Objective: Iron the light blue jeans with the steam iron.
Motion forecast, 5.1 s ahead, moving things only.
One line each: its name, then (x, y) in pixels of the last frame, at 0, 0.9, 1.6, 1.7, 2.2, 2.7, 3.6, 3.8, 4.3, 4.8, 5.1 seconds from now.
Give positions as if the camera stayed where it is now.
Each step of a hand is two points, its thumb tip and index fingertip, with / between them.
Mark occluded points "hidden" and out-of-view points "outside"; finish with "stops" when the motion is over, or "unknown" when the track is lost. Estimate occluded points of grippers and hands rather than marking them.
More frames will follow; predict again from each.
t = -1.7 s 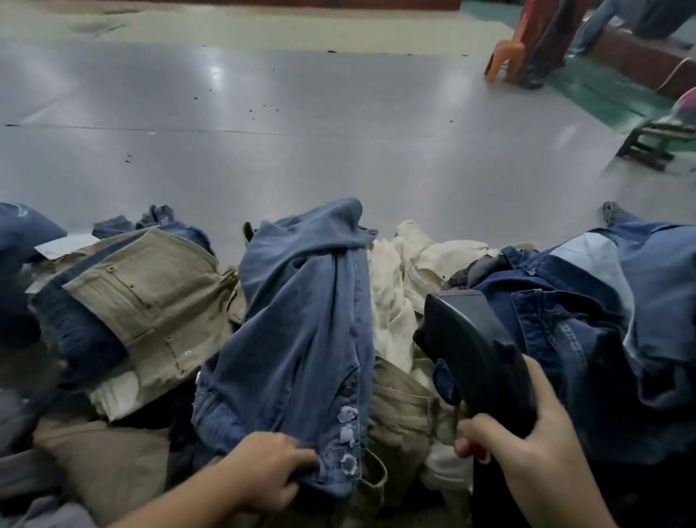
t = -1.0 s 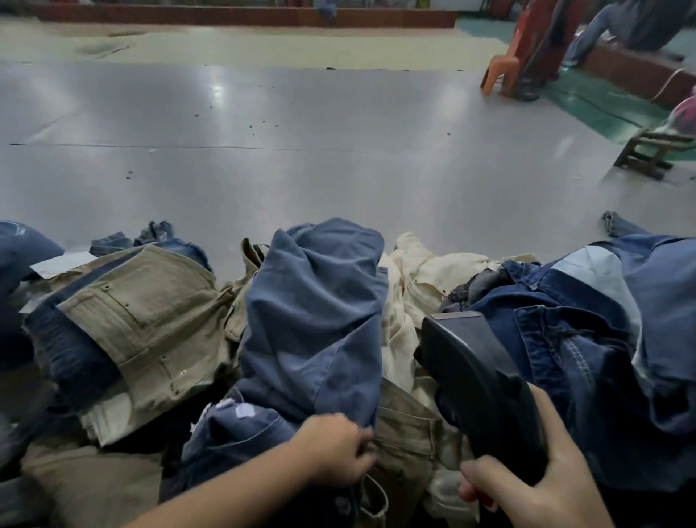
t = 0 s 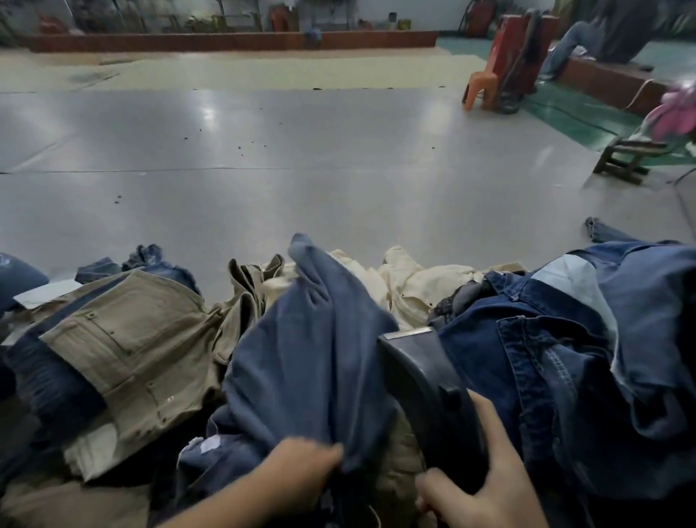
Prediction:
light blue jeans: hidden (305, 418) (306, 417) (300, 419) (301, 408) (320, 454) (313, 451) (302, 442) (262, 434) (276, 450) (275, 450)
black handheld steam iron with hose: hidden (477, 377) (462, 383) (451, 392) (469, 408) (454, 422) (435, 437) (445, 427) (439, 445) (428, 443) (409, 453)

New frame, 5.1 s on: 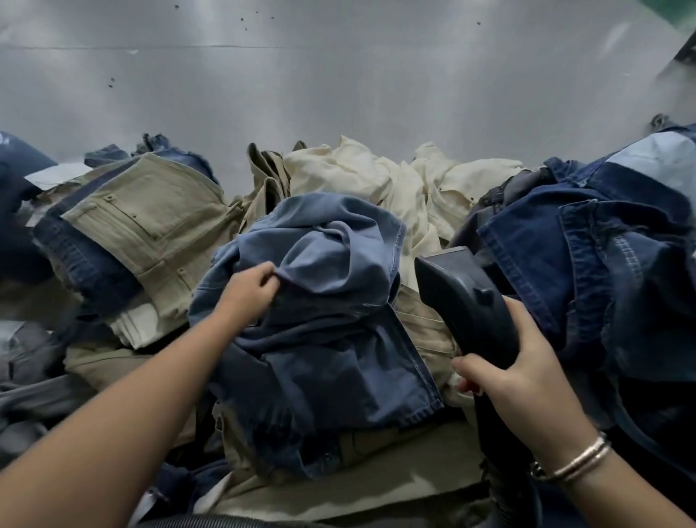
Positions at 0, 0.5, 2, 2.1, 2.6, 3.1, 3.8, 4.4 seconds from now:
light blue jeans: (313, 327) (293, 358) (296, 317) (294, 323) (287, 338) (262, 333) (242, 344) (264, 341)
black handheld steam iron with hose: (474, 318) (400, 374) (553, 305) (537, 303) (450, 283) (345, 241) (388, 216) (425, 319)
left hand: (279, 280)/(275, 290) (288, 266)/(307, 282) (369, 328)/(375, 328) (389, 359)/(398, 361) (368, 304)/(383, 297) (355, 280)/(353, 262) (323, 303)/(301, 277) (248, 256)/(294, 239)
right hand: (450, 358)/(460, 306) (393, 431)/(374, 349) (523, 343)/(535, 304) (510, 345)/(520, 303) (427, 323)/(434, 309) (336, 270)/(338, 263) (366, 269)/(369, 260) (427, 398)/(413, 375)

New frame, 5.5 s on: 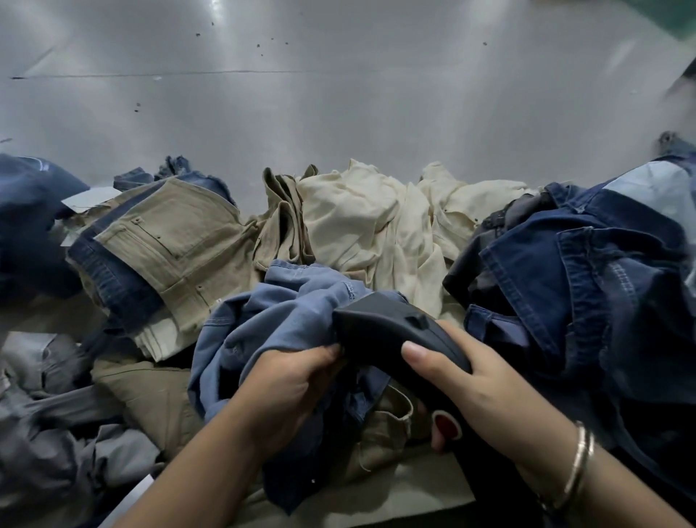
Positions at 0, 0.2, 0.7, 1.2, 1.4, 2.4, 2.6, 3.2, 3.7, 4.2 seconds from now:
light blue jeans: (288, 343) (294, 361) (287, 362) (291, 366) (308, 360) (313, 363) (313, 351) (310, 355) (301, 356) (255, 383)
black handheld steam iron with hose: (413, 354) (436, 337) (403, 361) (443, 331) (461, 314) (436, 346) (453, 328) (431, 319) (443, 291) (377, 312)
left hand: (346, 350)/(369, 346) (366, 397)/(381, 399) (290, 319)/(322, 309) (349, 352)/(374, 336) (301, 314)/(349, 304) (285, 289)/(349, 286) (305, 286)/(357, 283) (317, 285)/(370, 282) (305, 294)/(363, 288) (353, 315)/(394, 310)
right hand: (395, 341)/(392, 340) (427, 323)/(413, 317) (386, 361)/(383, 346) (430, 308)/(423, 310) (446, 298)/(437, 292) (423, 340)/(413, 324) (429, 324)/(429, 313) (410, 307)/(408, 305) (431, 270)/(424, 263) (360, 345)/(366, 285)

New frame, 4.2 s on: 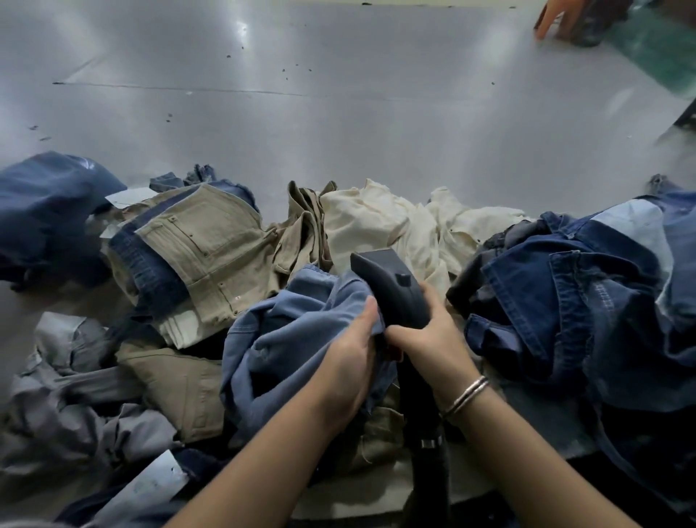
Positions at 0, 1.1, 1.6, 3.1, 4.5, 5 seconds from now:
light blue jeans: (296, 354) (341, 353) (336, 351) (315, 359) (326, 372) (337, 371)
black handheld steam iron with hose: (397, 305) (499, 301) (506, 299) (417, 284) (417, 318) (450, 316)
left hand: (383, 300)/(412, 303) (357, 223)/(359, 248) (367, 237)/(361, 234) (286, 259)/(325, 269) (338, 307)/(356, 289) (334, 308)/(339, 282)
right hand: (381, 331)/(389, 283) (472, 322)/(487, 281) (486, 318)/(500, 285) (422, 269)/(406, 269) (419, 297)/(397, 307) (440, 276)/(427, 335)

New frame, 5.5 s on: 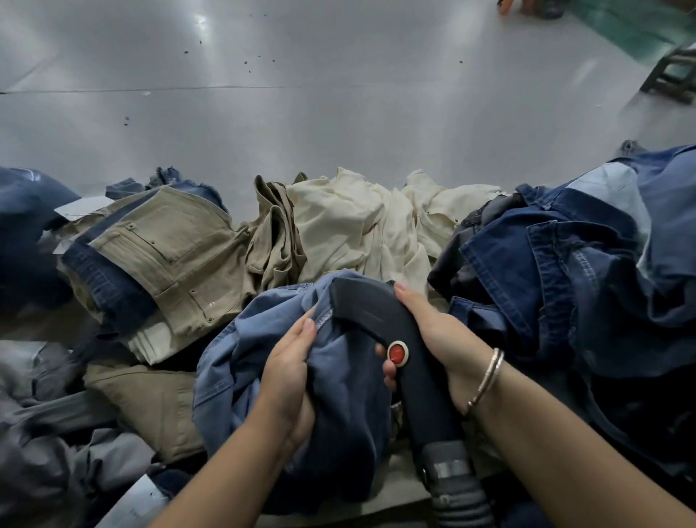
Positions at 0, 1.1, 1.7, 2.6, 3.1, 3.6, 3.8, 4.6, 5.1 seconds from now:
light blue jeans: (321, 386) (312, 385) (314, 388) (310, 392) (329, 293) (344, 312) (342, 314) (356, 321) (357, 317)
black handheld steam iron with hose: (397, 327) (450, 292) (433, 325) (387, 344) (493, 229) (466, 296) (464, 293) (478, 294) (480, 288)
left hand: (314, 322)/(333, 308) (282, 311)/(315, 315) (316, 319)/(335, 335) (307, 306)/(349, 324) (286, 108)/(356, 119) (346, 330)/(349, 300) (376, 342)/(402, 326) (375, 365)/(368, 347) (401, 320)/(397, 323)
right hand: (386, 279)/(370, 339) (453, 252)/(425, 286) (425, 276)/(404, 333) (383, 295)/(361, 352) (475, 218)/(455, 230) (443, 281)/(445, 295) (441, 278)/(442, 294) (458, 273)/(462, 292) (457, 269)/(460, 288)

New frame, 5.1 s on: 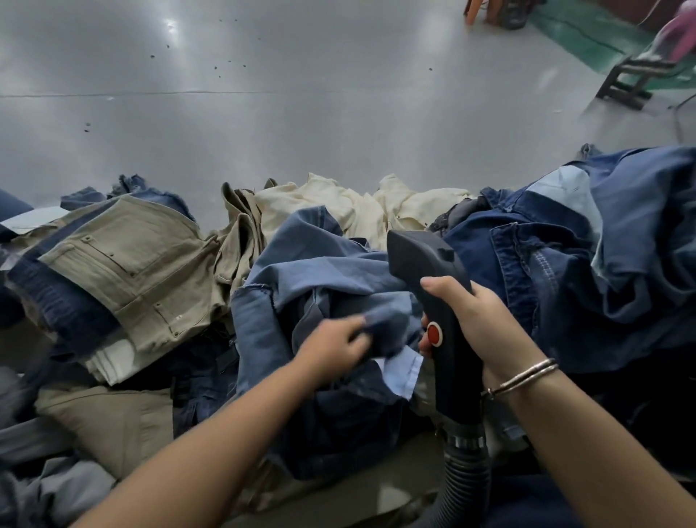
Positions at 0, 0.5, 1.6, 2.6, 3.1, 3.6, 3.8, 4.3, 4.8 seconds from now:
light blue jeans: (326, 327) (328, 354) (324, 340) (325, 346) (318, 359) (342, 311) (348, 319) (336, 318) (349, 328)
black handheld steam iron with hose: (440, 294) (420, 313) (371, 391) (385, 392) (412, 334) (515, 256) (491, 268) (443, 295) (440, 305)
left hand: (370, 328)/(367, 331) (324, 347)/(335, 345) (291, 341)/(343, 349) (310, 354)/(353, 354) (313, 361)/(350, 360) (367, 239)/(370, 250) (306, 310)/(322, 305) (334, 345)/(343, 333) (331, 335)/(313, 310)
right hand: (418, 276)/(422, 294) (394, 299)/(399, 312) (337, 378)/(341, 407) (363, 364)/(360, 385) (394, 301)/(394, 327) (519, 214)/(505, 237) (485, 230)/(476, 245) (421, 265)/(423, 273) (416, 277)/(421, 283)

